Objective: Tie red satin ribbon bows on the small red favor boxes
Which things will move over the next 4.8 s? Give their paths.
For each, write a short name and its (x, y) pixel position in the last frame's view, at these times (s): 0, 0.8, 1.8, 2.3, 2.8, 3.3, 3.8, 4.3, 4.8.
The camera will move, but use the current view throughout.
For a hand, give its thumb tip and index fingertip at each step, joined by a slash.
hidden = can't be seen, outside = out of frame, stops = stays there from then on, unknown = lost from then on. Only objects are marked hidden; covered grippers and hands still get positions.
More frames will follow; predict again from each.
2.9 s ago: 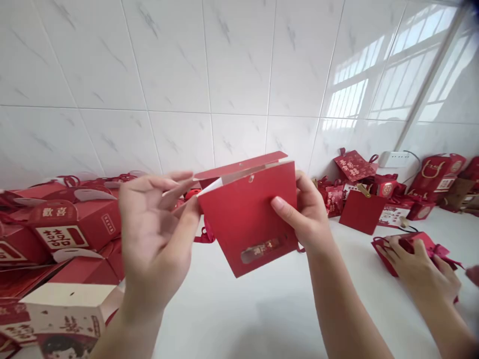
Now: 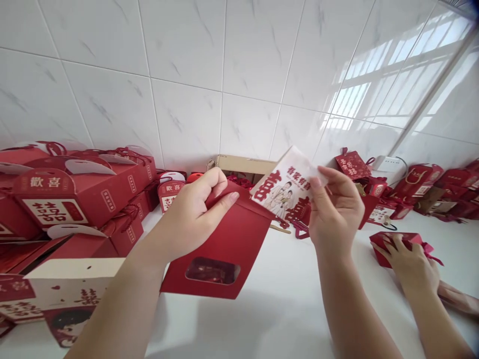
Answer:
red gift box with clear window: (217, 244) (236, 252) (207, 238) (191, 230) (255, 260) (270, 270) (281, 279) (229, 242) (246, 253)
white card with wedding couple illustration: (286, 187) (253, 224) (214, 207) (192, 198) (265, 256) (271, 267) (273, 278) (243, 215) (251, 222)
tan handle strap: (281, 229) (281, 229) (281, 229) (263, 219) (286, 226) (301, 257) (307, 260) (293, 240) (265, 245)
left hand: (234, 193)/(211, 203) (255, 190)/(247, 189) unknown
right hand: (314, 180)/(319, 171) (269, 199)/(269, 195) unknown

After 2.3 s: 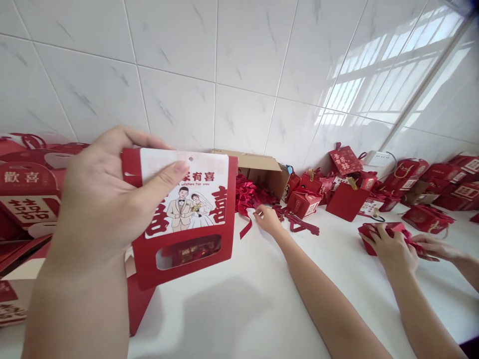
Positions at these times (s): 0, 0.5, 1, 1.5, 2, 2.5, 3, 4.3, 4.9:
red gift box with clear window: (183, 224) (249, 252) (264, 261) (275, 270) (222, 236) (240, 246) (240, 245) (275, 212) (279, 212)
white card with wedding couple illustration: (186, 193) (258, 249) (267, 260) (270, 270) (237, 210) (246, 216) (251, 221) (276, 201) (275, 205)
tan handle strap: (258, 213) (280, 219) (295, 248) (301, 251) (287, 233) (260, 239) (266, 237) (253, 193) (241, 211)
left hand: (188, 164)/(167, 154) (251, 239)/(250, 228) (251, 249)/(263, 253) (261, 256)/(273, 253) (239, 191)/(227, 184) (260, 200)/(248, 189) (265, 203)/(253, 196) (245, 199)/(236, 203) (236, 206)/(233, 178)
right hand: (391, 226)/(381, 230) (285, 214)/(295, 210) (294, 227)/(305, 222) (303, 247)/(313, 239) (299, 209)/(307, 208) (269, 209)/(271, 212) (267, 211)/(271, 207) (293, 187)/(310, 190) (291, 191)/(310, 193)

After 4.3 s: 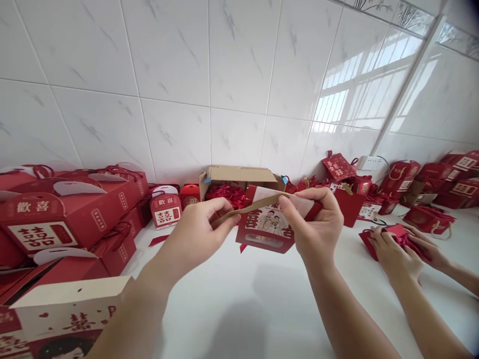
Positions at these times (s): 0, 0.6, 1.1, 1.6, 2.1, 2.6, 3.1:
red gift box with clear window: (268, 224) (273, 225) (267, 229) (256, 233) (254, 238) (255, 235) (271, 223)
white card with wedding couple illustration: (271, 213) (275, 218) (269, 223) (250, 243) (254, 254) (259, 250) (277, 236)
tan handle strap: (251, 206) (249, 225) (233, 195) (233, 267) (230, 253) (240, 284) (248, 255)
left hand: (240, 214)/(232, 218) (230, 222)/(226, 196) (213, 198)/(214, 194) (232, 222)/(234, 210) (253, 244)/(267, 240) (249, 268)/(274, 257) (246, 245)/(274, 237)
right hand: (282, 200)/(297, 202) (280, 204)/(296, 205) (268, 218)/(282, 214) (261, 262)/(276, 267) (267, 259)/(280, 257) (270, 263)/(287, 263) (268, 239)/(275, 233)

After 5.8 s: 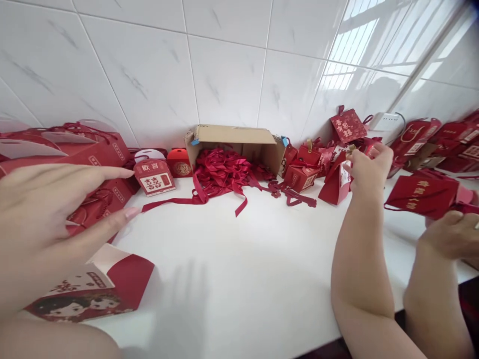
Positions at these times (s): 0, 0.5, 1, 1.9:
cream and red gift box with cartoon couple: (90, 287) (90, 287) (191, 213) (196, 269)

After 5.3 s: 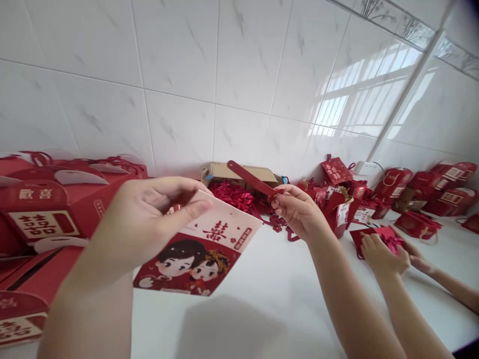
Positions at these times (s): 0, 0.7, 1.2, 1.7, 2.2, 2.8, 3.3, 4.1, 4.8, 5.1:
cream and red gift box with cartoon couple: (198, 247) (256, 281) (265, 286) (228, 237) (236, 241) (254, 240) (254, 237) (238, 258) (247, 255) (245, 260)
dark red handle strap: (253, 181) (286, 296) (266, 283) (279, 289) (238, 279) (228, 224) (234, 208) (221, 223) (231, 233) (232, 237)
left hand: (210, 203)/(205, 197) (258, 264)/(270, 276) (270, 256)/(269, 274) (232, 202)/(231, 198) (244, 208)/(245, 210) (254, 244)/(247, 176) (216, 230)/(220, 198) (217, 213)/(231, 207) (239, 230)/(243, 228) (234, 231)/(244, 231)
right hand: (277, 197)/(275, 191) (283, 243)/(287, 242) (285, 218)/(290, 219) (300, 223)/(300, 227) (275, 217)/(272, 219) (278, 208)/(293, 205) (278, 207)/(293, 205) (246, 256)/(258, 249) (257, 252)/(268, 245) (253, 257)/(267, 252)

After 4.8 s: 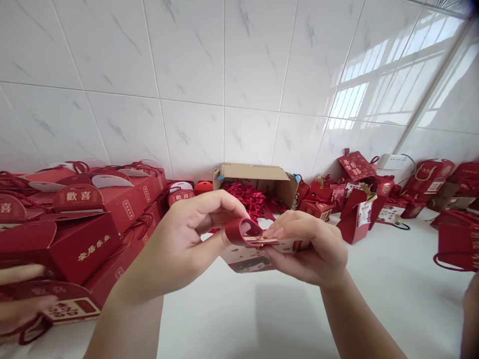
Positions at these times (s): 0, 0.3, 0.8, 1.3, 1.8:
cream and red gift box with cartoon couple: (254, 253) (251, 258) (260, 241) (262, 238) (261, 243)
dark red handle strap: (238, 231) (239, 235) (241, 265) (241, 240) (239, 235)
left hand: (245, 228)/(250, 226) (240, 229)/(250, 229) (248, 251)/(259, 247) (239, 232)/(256, 232) (239, 231)/(257, 231)
right hand: (265, 250)/(275, 243) (261, 255)/(274, 250) (267, 255)/(280, 249) (264, 236)/(280, 237) (264, 236)/(280, 242)

